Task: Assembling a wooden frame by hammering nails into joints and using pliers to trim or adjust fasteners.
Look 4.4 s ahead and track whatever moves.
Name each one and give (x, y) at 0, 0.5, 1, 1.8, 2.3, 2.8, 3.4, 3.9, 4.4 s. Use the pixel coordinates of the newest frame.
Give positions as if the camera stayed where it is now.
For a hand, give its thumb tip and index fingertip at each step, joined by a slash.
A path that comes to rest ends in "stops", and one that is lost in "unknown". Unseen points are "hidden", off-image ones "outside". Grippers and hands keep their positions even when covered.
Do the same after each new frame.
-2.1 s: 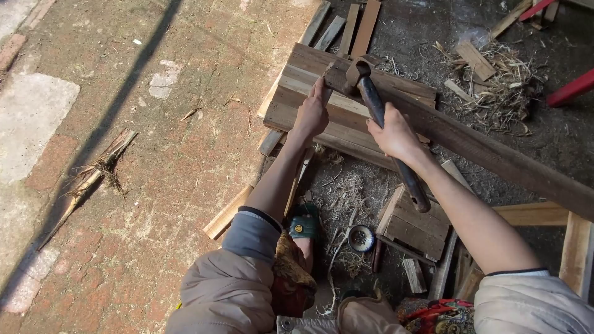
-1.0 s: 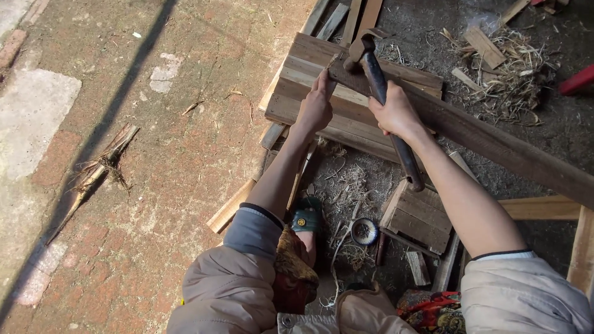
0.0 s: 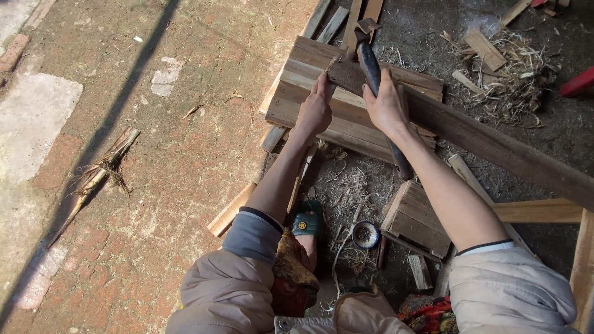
claw hammer with dark handle: (377, 85) (376, 89) (378, 85) (382, 74) (388, 81) (397, 82) (406, 75) (398, 87) (404, 76)
right hand: (363, 85)/(374, 81) (364, 90)/(373, 83) (367, 88)/(374, 80) (369, 75)/(379, 70) (377, 74)/(383, 72) (384, 60)/(381, 70) (390, 59)/(390, 33) (383, 73)/(382, 48) (389, 63)/(387, 38)

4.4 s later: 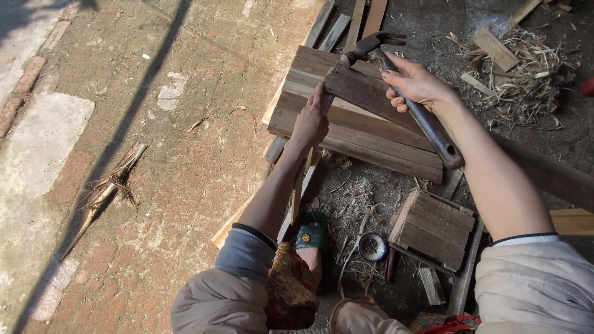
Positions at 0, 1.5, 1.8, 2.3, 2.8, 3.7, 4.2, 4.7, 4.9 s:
claw hammer with dark handle: (401, 87) (371, 106) (373, 111) (369, 116) (370, 114) (382, 109) (377, 101) (385, 96) (385, 80)
left hand: (318, 119)/(319, 81) (325, 120)/(324, 88) (327, 122)/(329, 90) (329, 117)/(328, 103) (327, 122)/(325, 100) (317, 120)/(320, 83) stops
right hand: (384, 75)/(382, 50) (354, 105)/(329, 87) (360, 105)/(332, 92) (355, 114)/(325, 102) (359, 108)/(329, 92) (378, 116)/(371, 75) (371, 107)/(365, 65) (370, 96)/(366, 56) (369, 86)/(364, 50)

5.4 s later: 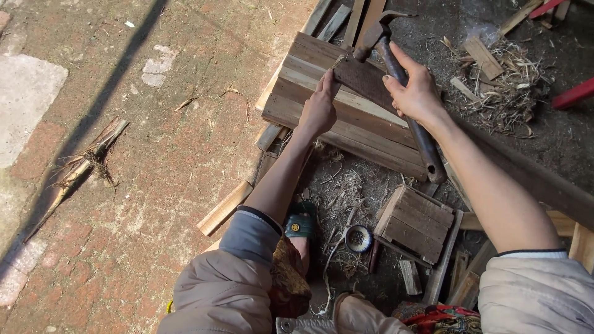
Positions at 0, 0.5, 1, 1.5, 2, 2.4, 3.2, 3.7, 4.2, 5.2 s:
claw hammer with dark handle: (402, 85) (399, 72) (397, 57) (380, 76) (380, 81) (402, 77) (397, 79) (398, 78) (396, 86) (372, 88)
right hand: (386, 82)/(395, 43) (379, 69)/(384, 30) (376, 57)/(374, 20) (374, 76)/(368, 36) (373, 82)/(369, 39) (386, 65)/(397, 25) (380, 72)/(388, 32) (384, 70)/(395, 28) (378, 81)/(384, 43) (370, 88)/(354, 51)

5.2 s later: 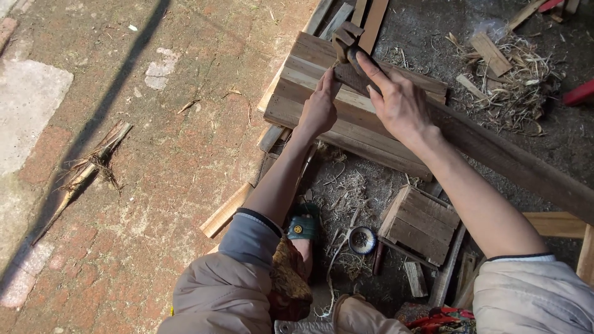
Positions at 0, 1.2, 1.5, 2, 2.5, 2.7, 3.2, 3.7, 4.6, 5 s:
claw hammer with dark handle: (376, 89) (391, 96) (390, 94) (390, 96) (392, 100) (392, 99) (400, 80) (397, 95) (389, 86) (386, 84)
right hand: (374, 89)/(358, 52) (377, 88)/(349, 71) (377, 88)/(348, 70) (374, 89)/(348, 68) (385, 100)/(386, 57) (383, 100)/(384, 55) (387, 83)/(382, 43) (387, 93)/(387, 50) (383, 90)/(382, 50) (379, 89)/(376, 54)

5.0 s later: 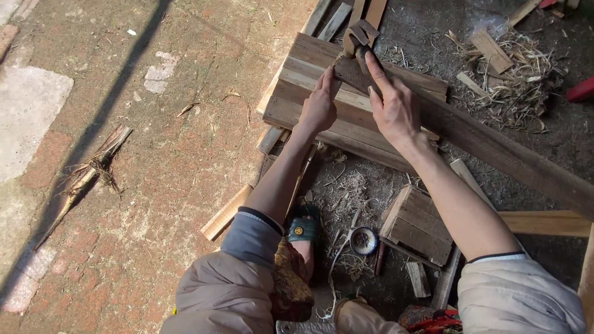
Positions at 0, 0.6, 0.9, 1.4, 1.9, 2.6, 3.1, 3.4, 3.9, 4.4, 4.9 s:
claw hammer with dark handle: (379, 85) (383, 83) (384, 85) (379, 84) (389, 98) (398, 85) (385, 89) (393, 83) (402, 77) (380, 81) (374, 83)
right hand: (373, 90)/(368, 55) (375, 88)/(377, 47) (375, 89)/(379, 53) (373, 86)/(363, 51) (371, 85)/(348, 79) (383, 78)/(401, 37) (372, 85)/(389, 45) (379, 76)/(401, 36) (389, 66)/(407, 22) (375, 85)/(371, 42) (363, 81)/(343, 51)

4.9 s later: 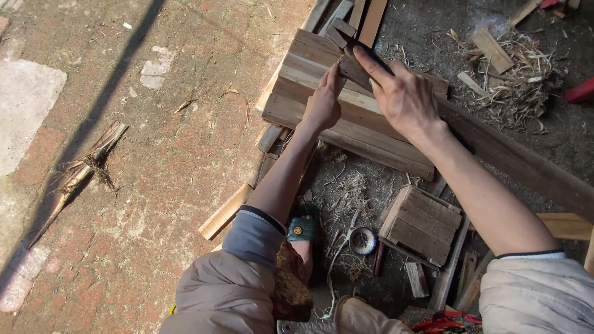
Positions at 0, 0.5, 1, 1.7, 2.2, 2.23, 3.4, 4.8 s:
claw hammer with dark handle: (384, 80) (423, 107) outside outside outside outside outside outside
wooden frame: (471, 137) (473, 136) (477, 133) (510, 150) (516, 147) (517, 147) (496, 152) (499, 147)
left hand: (330, 99)/(335, 63) (328, 101)/(334, 65) (321, 121)/(303, 101) (295, 192)/(285, 169) (297, 181)/(288, 163) (297, 181)/(288, 164) (287, 185)/(286, 176) (297, 200)/(286, 162)
right hand: (373, 78)/(354, 47) (408, 105)/(415, 60) outside/(565, 316) (565, 330)/(581, 325) outside/(577, 333) outside/(578, 333) outside outside

